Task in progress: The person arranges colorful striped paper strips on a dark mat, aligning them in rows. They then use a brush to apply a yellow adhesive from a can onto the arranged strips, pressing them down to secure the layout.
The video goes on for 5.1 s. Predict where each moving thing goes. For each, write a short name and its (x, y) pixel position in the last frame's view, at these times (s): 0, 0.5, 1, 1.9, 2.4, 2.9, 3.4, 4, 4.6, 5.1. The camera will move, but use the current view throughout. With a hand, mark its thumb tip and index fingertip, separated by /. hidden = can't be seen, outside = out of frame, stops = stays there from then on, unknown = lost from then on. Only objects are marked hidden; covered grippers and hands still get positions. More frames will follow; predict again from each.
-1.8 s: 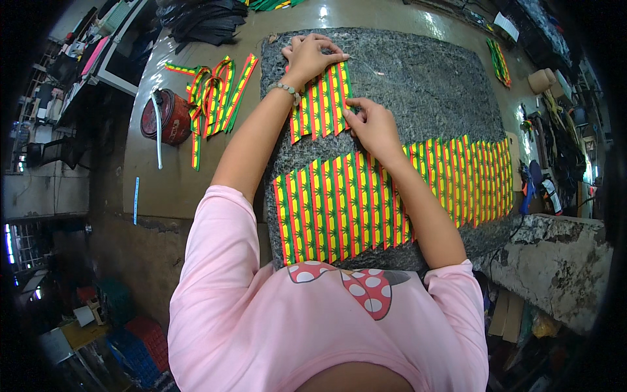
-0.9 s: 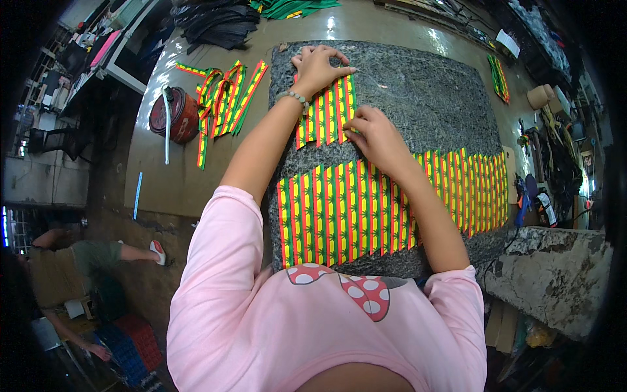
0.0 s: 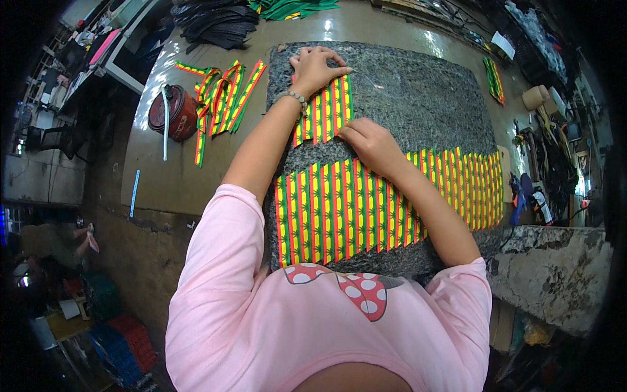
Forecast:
red-yellow-green striped strip: (248, 94) (248, 94) (248, 94) (246, 93) (327, 91) (382, 78) (363, 94) (355, 102) stops
red-yellow-green striped strip: hidden hidden hidden hidden hidden hidden (250, 94) (250, 94) (253, 82) (255, 73)
left hand: (351, 74)/(340, 68) (350, 74)/(340, 67) (345, 68)/(337, 63) (261, 65)/(250, 63) (370, 79)/(374, 83) (325, 57)/(335, 60) (359, 68)/(354, 62) (353, 70)/(343, 67) (269, 57)/(276, 50) (260, 71)/(252, 69)
right hand: (349, 142)/(344, 133) (354, 145)/(348, 131) (354, 144)/(351, 135) (399, 157)/(396, 148) (378, 84)/(377, 60) (415, 108)/(414, 99) (366, 136)/(365, 127) (361, 142)/(358, 136) (409, 146)/(396, 128) (354, 280)/(337, 237)

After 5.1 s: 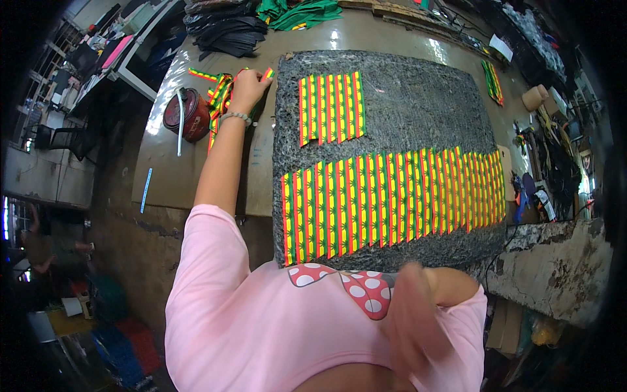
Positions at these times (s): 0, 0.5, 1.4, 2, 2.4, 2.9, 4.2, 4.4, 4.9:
red-yellow-green striped strip: (265, 79) (258, 95) (391, 82) (372, 102) stops
red-yellow-green striped strip: hidden hidden hidden hidden hidden (260, 95) (257, 90) (259, 89) (381, 67)
left hand: (269, 79)/(261, 77) (282, 69)/(278, 67) (349, 60)/(354, 63) (364, 72)/(363, 62) (364, 74)/(363, 64) (351, 121)/(349, 113) (263, 87)/(254, 87) (264, 85)/(256, 86) (364, 68)/(363, 59)
right hand: (355, 260)/(337, 217) (382, 166)/(373, 142) (418, 122)/(415, 115) (378, 138)/(375, 131) (377, 141)/(369, 131) (378, 142)/(368, 131) (409, 125)/(400, 115) (411, 126)/(402, 117) (387, 90)/(376, 63)

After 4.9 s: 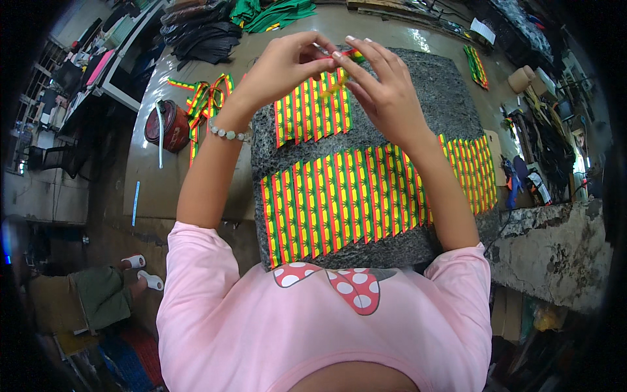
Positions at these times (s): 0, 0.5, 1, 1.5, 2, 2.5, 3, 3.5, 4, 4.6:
red-yellow-green striped strip: (345, 61) (428, 100) (436, 88) (390, 99) (396, 77) (364, 96) (356, 99) stops
red-yellow-green striped strip: (340, 76) (431, 120) (448, 189) (489, 103) (475, 110) stops
left hand: (332, 63)/(331, 54) (394, 103)/(411, 70) (431, 85)/(434, 71) (357, 88)/(361, 58) (387, 73)/(382, 65) (355, 64)/(348, 63) (348, 68)/(341, 64) (348, 69)/(341, 67) (347, 69)/(340, 67) (347, 62)/(344, 50)
right hand: (358, 83)/(343, 57) (439, 75)/(436, 64) (466, 126)/(463, 114) (515, 82)/(514, 87) (407, 87)/(397, 76) (374, 107)/(377, 98) (362, 114)/(367, 108) (358, 116)/(363, 111) (359, 117)/(362, 110) (436, 98)/(435, 92)

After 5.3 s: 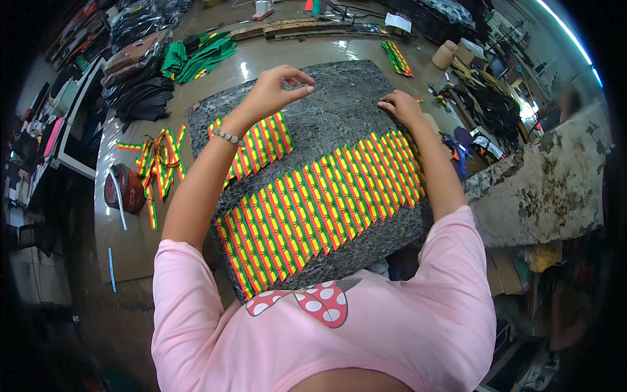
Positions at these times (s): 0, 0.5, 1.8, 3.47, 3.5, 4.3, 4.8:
red-yellow-green striped strip: (403, 101) (346, 90) (292, 120) stops
left hand: (311, 91)/(309, 82) (329, 92)/(327, 79) (282, 94)/(275, 97) (282, 94)/(275, 95) (282, 94)/(275, 95) (281, 95)/(273, 97) (283, 95)/(276, 89)
right hand: (380, 104)/(384, 101) (354, 82)/(361, 78) (301, 140)/(302, 133) stops

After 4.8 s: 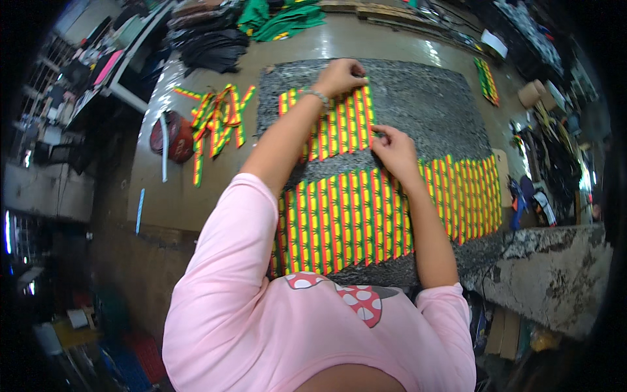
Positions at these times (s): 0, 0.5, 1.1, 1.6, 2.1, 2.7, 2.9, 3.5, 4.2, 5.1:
red-yellow-green striped strip: hidden (211, 126) (363, 50) (389, 115) (387, 105) (383, 112) stops
left hand: (367, 82)/(360, 74) (236, 118)/(244, 106) (359, 49)/(360, 34) (377, 89)/(384, 102) (358, 66)/(359, 71) (374, 82)/(364, 78) (374, 82)/(365, 78) (374, 85)/(364, 77) (311, 82)/(309, 76) (232, 91)/(222, 81)
right hand: (374, 141)/(375, 129) (388, 118)/(384, 111) (358, 66)/(355, 53) (391, 140)/(383, 123) (402, 135)/(391, 127) (385, 133)/(390, 124) (380, 135)/(386, 128) (382, 136)/(388, 135) (384, 134)/(382, 128) (388, 128)/(387, 122)

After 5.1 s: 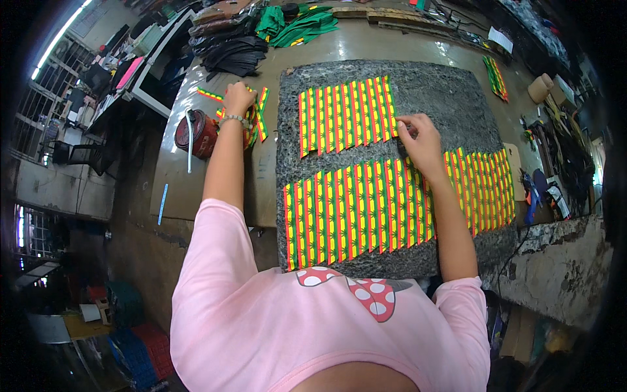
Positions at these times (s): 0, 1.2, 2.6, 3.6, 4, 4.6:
red-yellow-green striped strip: (250, 110) (400, 113) stops
left hand: (253, 94)/(244, 84) (398, 82)/(395, 72) (392, 77)/(392, 71) (392, 82)/(385, 79) stops

